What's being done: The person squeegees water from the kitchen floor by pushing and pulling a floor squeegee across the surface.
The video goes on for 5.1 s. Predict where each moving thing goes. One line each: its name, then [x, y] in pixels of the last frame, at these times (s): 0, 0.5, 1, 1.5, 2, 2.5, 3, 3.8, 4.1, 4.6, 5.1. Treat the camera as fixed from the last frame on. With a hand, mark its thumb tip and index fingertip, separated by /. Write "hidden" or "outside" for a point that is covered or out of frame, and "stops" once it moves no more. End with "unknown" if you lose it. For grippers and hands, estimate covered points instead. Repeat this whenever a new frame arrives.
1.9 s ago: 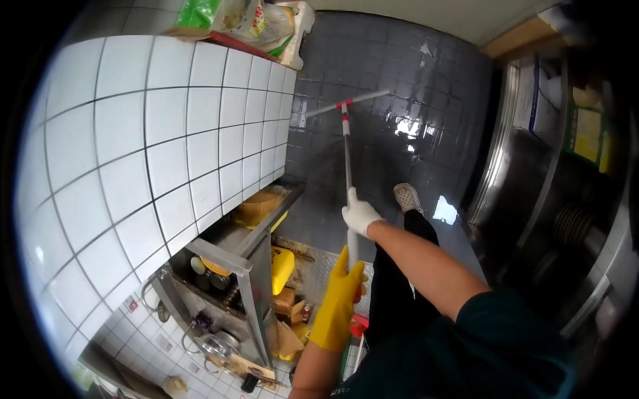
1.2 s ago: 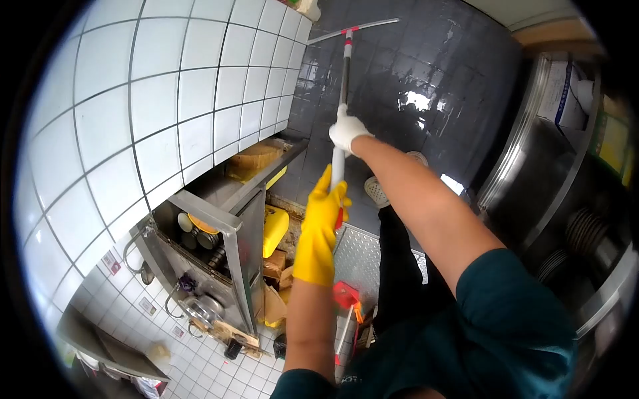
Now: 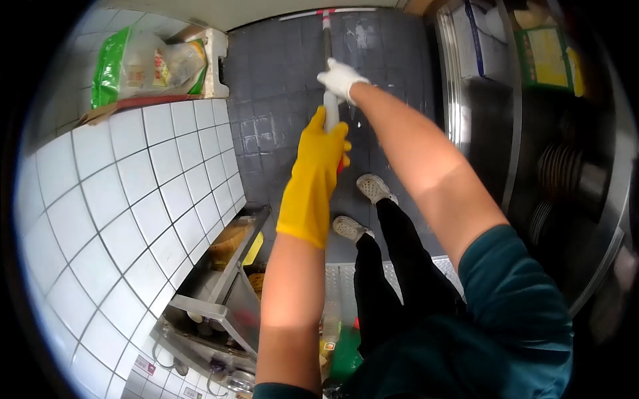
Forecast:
long-handled red and gray floor squeegee: [329, 54] [352, 128] [335, 285] [401, 152] [435, 59] [441, 182] [402, 292] [384, 270] [373, 313] [334, 310] [315, 289]
left hand: [344, 126]/[324, 111] [360, 234]/[342, 212] [347, 361]/[331, 344] [409, 289]/[388, 256] [467, 138]/[442, 114] [436, 278]/[423, 248] [375, 359]/[370, 337] [372, 311]/[360, 298] [360, 361]/[354, 349] [347, 347]/[337, 340] [328, 320]/[317, 311]
right hand: [325, 78]/[330, 67] [345, 163]/[353, 137] [333, 311]/[337, 285] [385, 197]/[392, 161] [421, 78]/[421, 64] [430, 203]/[429, 184] [384, 306]/[393, 288] [403, 306]/[407, 289] [397, 325]/[399, 310] [403, 326]/[406, 312] [405, 318]/[407, 307]

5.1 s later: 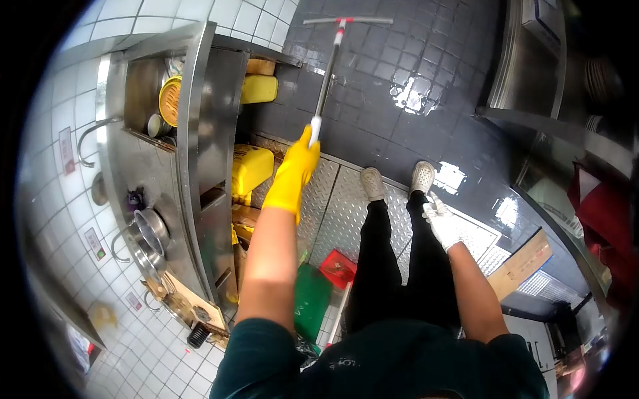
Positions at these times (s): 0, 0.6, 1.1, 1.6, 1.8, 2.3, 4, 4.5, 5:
long-handled red and gray floor squeegee: [327, 78] [304, 149] [402, 128] [345, 146] [304, 187] [272, 237] [340, 161] [299, 214] [447, 60]
left hand: [317, 145]/[308, 130] [274, 243]/[266, 220] [376, 223]/[371, 184] [324, 212]/[318, 200] [285, 253]/[282, 243] [271, 314]/[266, 306] [317, 228]/[313, 219] [285, 313]/[275, 304] [419, 158]/[420, 118]
right hand: [425, 207]/[430, 195] [393, 214]/[400, 197] [390, 112]/[413, 103] [354, 131]/[358, 135] [311, 171]/[321, 165] [280, 246]/[290, 230] [355, 151]/[359, 148] [296, 229]/[305, 210] [431, 65]/[436, 61]

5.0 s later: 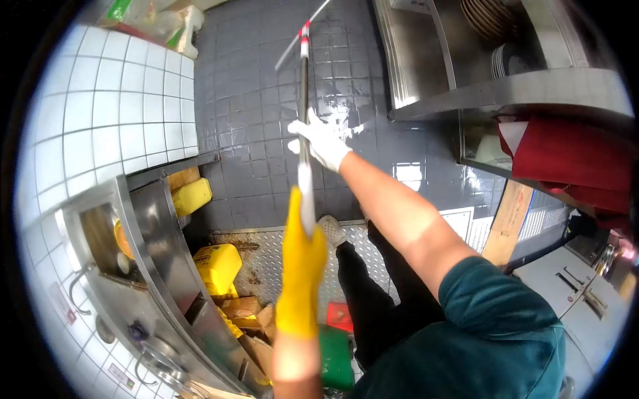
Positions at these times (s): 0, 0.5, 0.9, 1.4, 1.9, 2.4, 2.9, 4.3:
long-handled red and gray floor squeegee: [304, 118] [276, 20] [199, 10] [194, 22] [190, 65] outside [327, 1] [346, 255]
left hand: [315, 229]/[298, 195] [253, 80]/[250, 59] [174, 50]/[179, 35] [165, 76]/[177, 54] [117, 147]/[143, 114] outside [264, 37]/[291, 21] [314, 353]/[321, 314]
right hand: [293, 130]/[306, 115] [409, 118]/[406, 109] [482, 177]/[490, 179] [336, 152]/[359, 144] [331, 105]/[355, 96] [425, 130]/[440, 121] [353, 120]/[372, 118] [318, 266]/[331, 246]

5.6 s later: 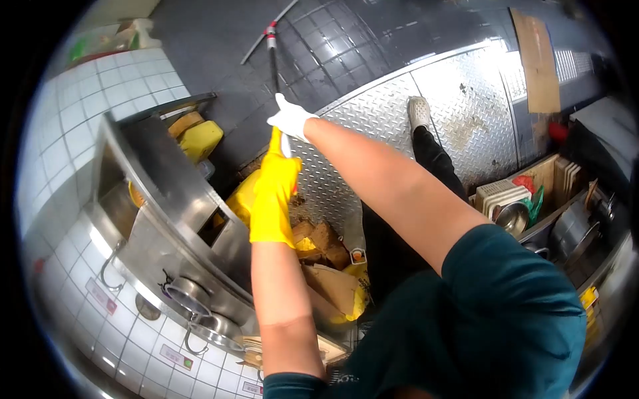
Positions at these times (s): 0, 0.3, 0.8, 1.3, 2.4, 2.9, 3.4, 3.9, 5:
long-handled red and gray floor squeegee: [277, 86] [332, 108] [404, 32] [448, 28] outside [480, 16] [510, 58] [536, 43] [481, 39]
left hand: [301, 167]/[279, 130] [358, 220]/[337, 179] [424, 149]/[407, 95] [481, 117]/[455, 76] [509, 61]/[486, 23] [523, 81]/[499, 43] [545, 138]/[530, 95] [538, 67]/[537, 51] [514, 107]/[498, 71]
right hand: [272, 125]/[283, 97] [328, 143]/[337, 116] [384, 56]/[394, 48] [428, 49]/[432, 44] [449, 3]/[445, 4] [458, 25]/[452, 22] [490, 67]/[481, 67] [515, 40]/[512, 40] [452, 56]/[449, 57]

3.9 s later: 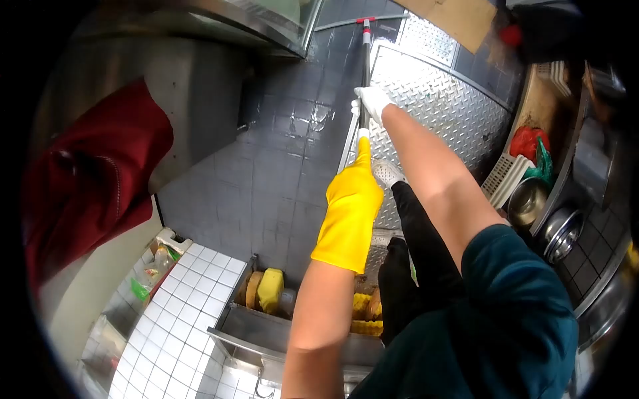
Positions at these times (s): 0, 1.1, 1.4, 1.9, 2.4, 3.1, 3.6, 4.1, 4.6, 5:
long-handled red and gray floor squeegee: [365, 85] [324, 176] [345, 232] [260, 182] [285, 197] [260, 193] [315, 188] [361, 230] [268, 202] [308, 202]
left hand: [363, 193]/[360, 140] [354, 286]/[335, 250] [371, 340]/[352, 309] [315, 263]/[283, 235] [324, 281]/[300, 247] [307, 280]/[275, 250] [359, 281]/[333, 240] [377, 343]/[364, 308] [317, 273]/[289, 247] [339, 283]/[318, 250]
right hand: [356, 92]/[357, 93] [328, 200]/[331, 191] [347, 254]/[352, 240] [269, 187]/[275, 174] [287, 205]/[294, 198] [264, 206]/[272, 193] [317, 202]/[318, 188] [355, 257]/[367, 239] [269, 209]/[272, 196] [305, 216]/[310, 201]

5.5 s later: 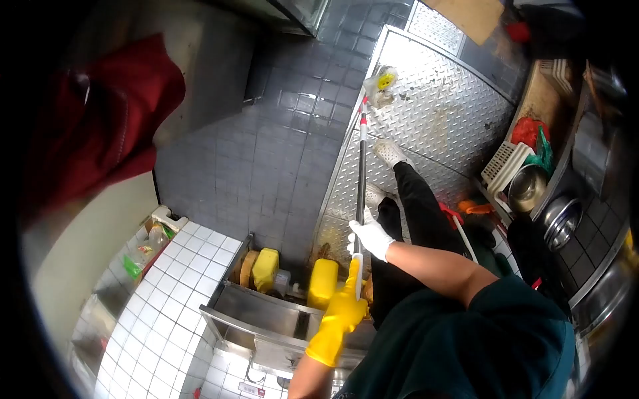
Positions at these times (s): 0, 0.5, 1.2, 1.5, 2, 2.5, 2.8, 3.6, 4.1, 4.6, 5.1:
long-handled red and gray floor squeegee: [361, 190] [304, 183] [300, 201] [303, 188] [317, 225] [331, 249] [338, 247] [472, 205] [460, 146] [410, 196] [395, 209]
crumpled clear plastic bag with yellow print: [381, 86] [381, 86] [385, 103] [408, 100] [470, 202] [506, 318] [491, 362] hidden hidden hidden hidden
left hand: [362, 298]/[352, 262] [348, 290]/[330, 264] [357, 282]/[341, 266] [345, 283]/[328, 262] [321, 296]/[316, 271] [316, 301]/[311, 276] [332, 297]/[320, 268] [427, 278]/[442, 245] [428, 216]/[441, 181] [352, 274]/[371, 244] [330, 284]/[353, 256]
right hand: [349, 223]/[361, 207] [373, 130]/[377, 112] [384, 90]/[391, 88] [413, 91]/[414, 90] [490, 156]/[480, 145] [504, 307]/[508, 297] [504, 355]/[503, 350] [467, 231]/[468, 212] [430, 145]/[444, 130] [376, 200]/[391, 190] [367, 210]/[386, 199]

